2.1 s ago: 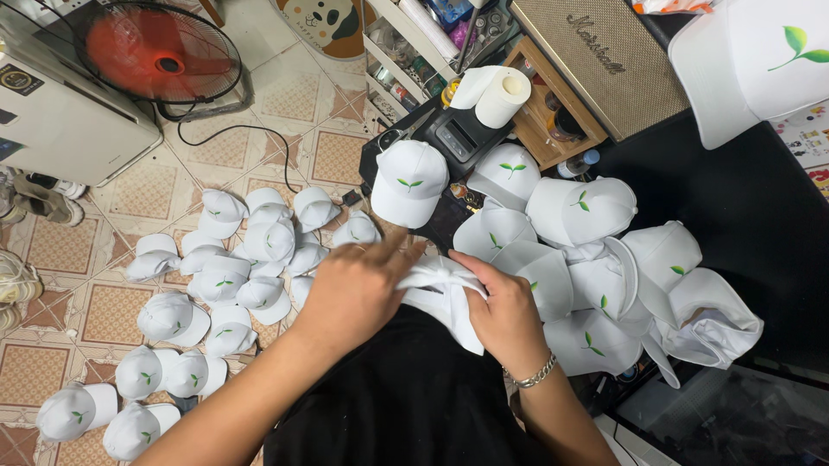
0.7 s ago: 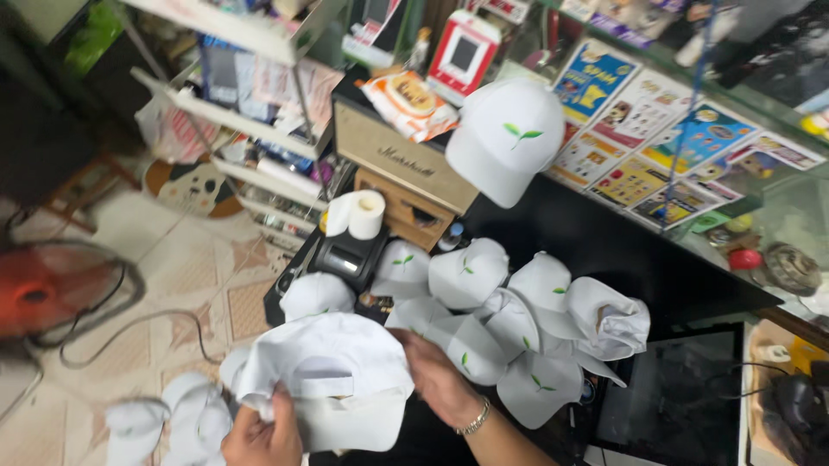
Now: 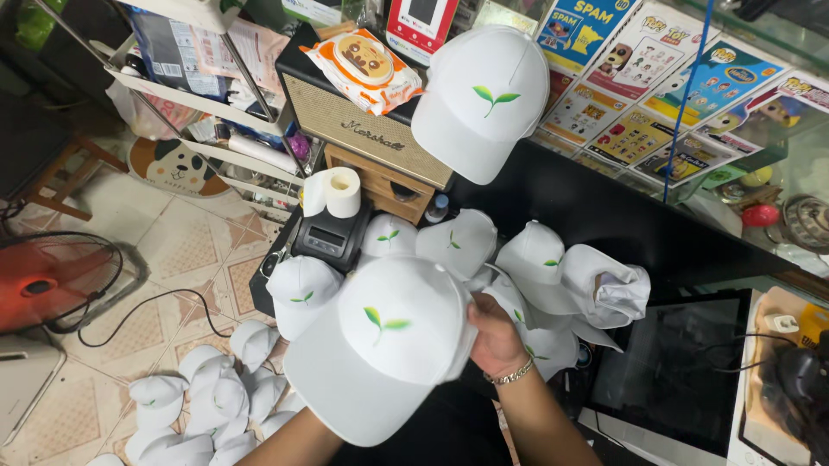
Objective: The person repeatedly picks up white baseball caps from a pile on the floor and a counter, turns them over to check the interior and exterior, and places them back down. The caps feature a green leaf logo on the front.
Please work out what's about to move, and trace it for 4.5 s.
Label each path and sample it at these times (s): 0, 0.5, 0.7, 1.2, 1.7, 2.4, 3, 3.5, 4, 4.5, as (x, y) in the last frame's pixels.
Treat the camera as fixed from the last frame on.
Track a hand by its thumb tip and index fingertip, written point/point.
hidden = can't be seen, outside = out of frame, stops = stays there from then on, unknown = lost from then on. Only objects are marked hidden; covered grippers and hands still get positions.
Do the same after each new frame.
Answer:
white cap with green leaf logo: (382, 343) (380, 313) (344, 314) (299, 345) (282, 338) (282, 352) (278, 413) (261, 430) (263, 432) hidden
white cap with green leaf logo: (482, 101) (482, 101) (482, 101) (481, 114) (551, 123) (378, 314) (362, 358) (317, 401) (316, 418) (328, 437)
left hand: (373, 318)/(418, 325) (299, 348)/(347, 305) (309, 379)/(313, 318) (318, 400)/(300, 351) (313, 409)/(302, 342) (331, 425)/(370, 367) outside/(377, 440) outside outside outside/(314, 447)
right hand: (471, 308)/(444, 299) (465, 270)/(440, 258) (500, 211)/(467, 200) (499, 159)/(485, 152) (549, 207)/(531, 181) (416, 339)/(383, 338) (397, 379)/(368, 372) (387, 390)/(364, 384) (386, 399)/(371, 393) (404, 433)/(391, 379)

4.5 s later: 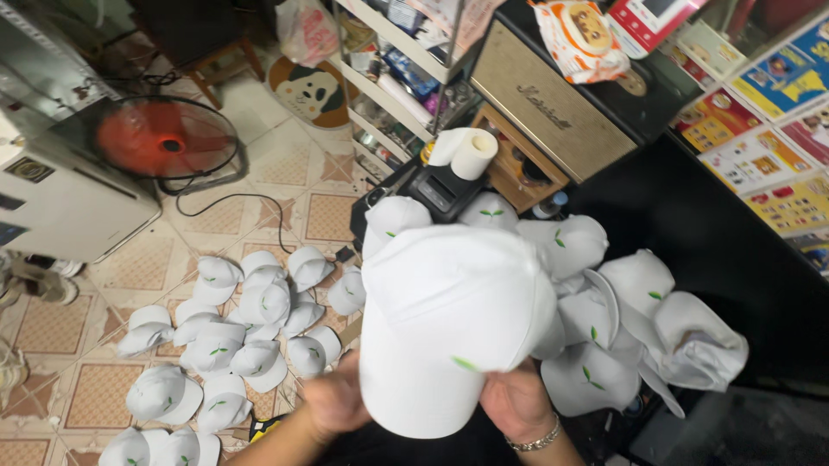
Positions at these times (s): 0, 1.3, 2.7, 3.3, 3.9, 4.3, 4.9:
white cap with green leaf logo: (447, 324) (445, 404) (435, 374) (431, 361) (438, 359) (474, 338) (662, 186)
left hand: (373, 384)/(411, 335) (330, 327)/(382, 327) (402, 301)/(390, 318) (385, 280)/(402, 289) (387, 311)/(406, 285) (444, 349)/(442, 294) (625, 177)/(582, 133)
right hand: (487, 362)/(480, 317) (549, 394)/(509, 324) (514, 312)/(500, 333) (512, 274)/(472, 283) (516, 300)/(465, 294) (565, 299)/(534, 280) (687, 226)/(674, 203)

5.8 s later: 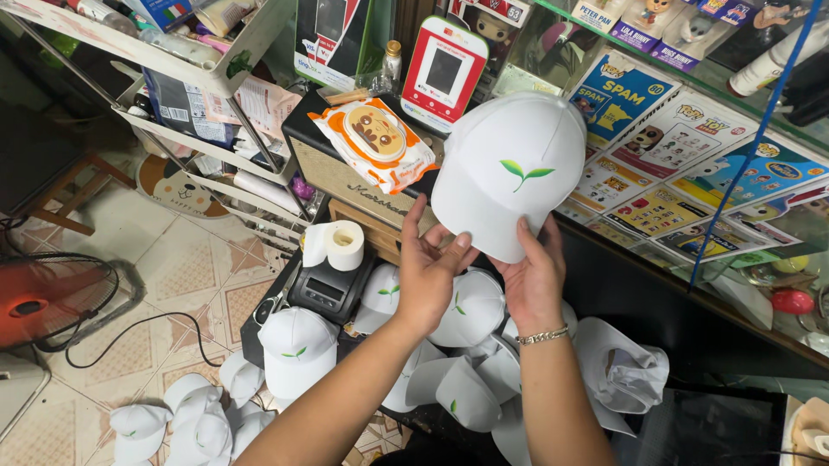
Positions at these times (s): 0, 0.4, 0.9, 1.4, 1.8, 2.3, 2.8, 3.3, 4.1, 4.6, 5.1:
white cap with green leaf logo: (298, 352) (298, 352) (298, 352) (256, 391) (285, 424) (295, 465) outside outside outside outside outside
left hand: (465, 238)/(425, 198) (429, 249)/(407, 220) (293, 379)/(288, 388) (277, 444)/(265, 448) outside outside outside outside outside outside outside
right hand: (525, 219)/(534, 201) (542, 241)/(538, 237) (474, 370)/(502, 350) (362, 427)/(358, 398) (339, 445)/(331, 431) outside outside outside outside outside outside

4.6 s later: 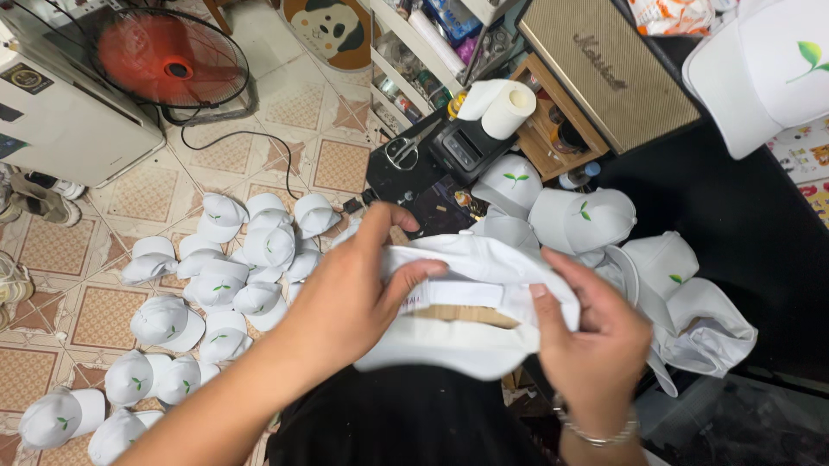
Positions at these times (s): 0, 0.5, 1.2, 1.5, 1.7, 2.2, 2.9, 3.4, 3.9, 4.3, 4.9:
white cap with green leaf logo: (460, 304) (426, 316) (411, 307) (418, 306) (411, 311) (418, 307) (458, 262) (413, 308) (382, 322) (401, 331) (422, 356)
left hand: (418, 270)/(400, 237) (385, 288)/(366, 252) (412, 333)/(431, 286) (419, 346)/(432, 317) (416, 318)/(427, 276) (428, 365)/(440, 319) (459, 327)/(469, 274) (397, 299)/(398, 252) (377, 280)/(405, 246) (342, 281)/(374, 239) (364, 287)/(374, 302)
right hand: (540, 288)/(552, 257) (477, 292)/(496, 259) (451, 336)/(505, 272) (458, 339)/(484, 290) (459, 343)/(472, 306) (482, 332)/(498, 287) (504, 327)/(511, 292) (489, 370)/(514, 316) (485, 302)/(444, 250) (517, 319)/(500, 321) (522, 329)/(521, 342)

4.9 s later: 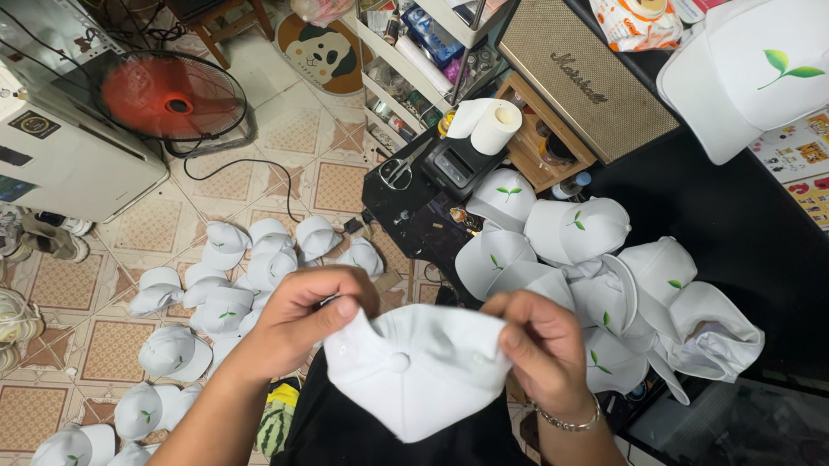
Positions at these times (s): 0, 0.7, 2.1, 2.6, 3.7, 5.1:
white cap with green leaf logo: (414, 366) (410, 361) (455, 285) (439, 290) (412, 289) (425, 304)
left hand: (351, 303)/(363, 317) (371, 274)/(374, 301) (406, 351)/(397, 257) (401, 340)/(388, 256) (341, 307)/(364, 269) (400, 326)/(360, 247)
right hand: (510, 333)/(511, 345) (485, 338)/(473, 336) (434, 297)/(430, 271) (422, 316)/(424, 289) (393, 353)/(403, 296) (485, 296)/(478, 290)

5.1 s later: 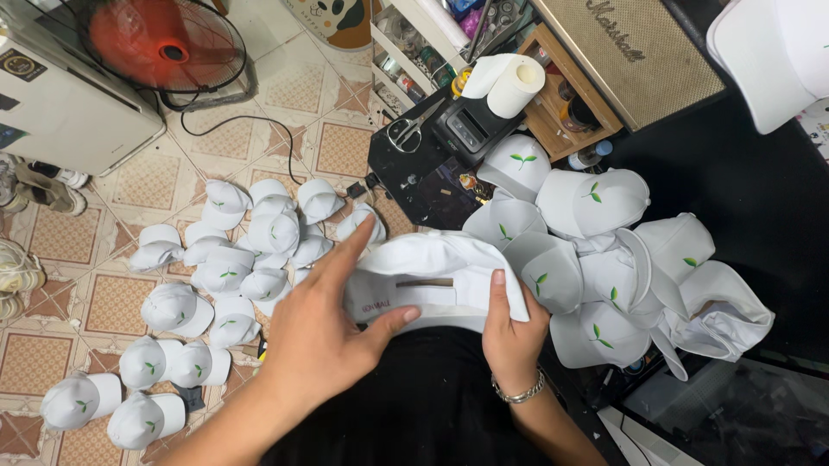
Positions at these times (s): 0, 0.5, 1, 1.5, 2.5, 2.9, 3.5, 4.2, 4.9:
white cap with green leaf logo: (434, 281) (444, 288) (429, 302) (429, 303) (431, 304) (456, 292) (452, 298) (460, 295) (451, 276)
left hand: (408, 304)/(367, 216) (423, 259)/(423, 217) (459, 258)/(460, 234) (465, 260)/(466, 245) (465, 265)/(484, 251) (405, 268)/(426, 228) (449, 284)/(450, 256) (444, 279)/(442, 255) (392, 272)/(400, 242)
right hand: (498, 275)/(490, 267) (484, 274)/(486, 255) (465, 279)/(487, 246) (452, 292)/(485, 239) (475, 282)/(522, 270) (508, 283)/(548, 272) (478, 294)/(503, 280) (460, 319)/(492, 269) (486, 277)/(516, 246)

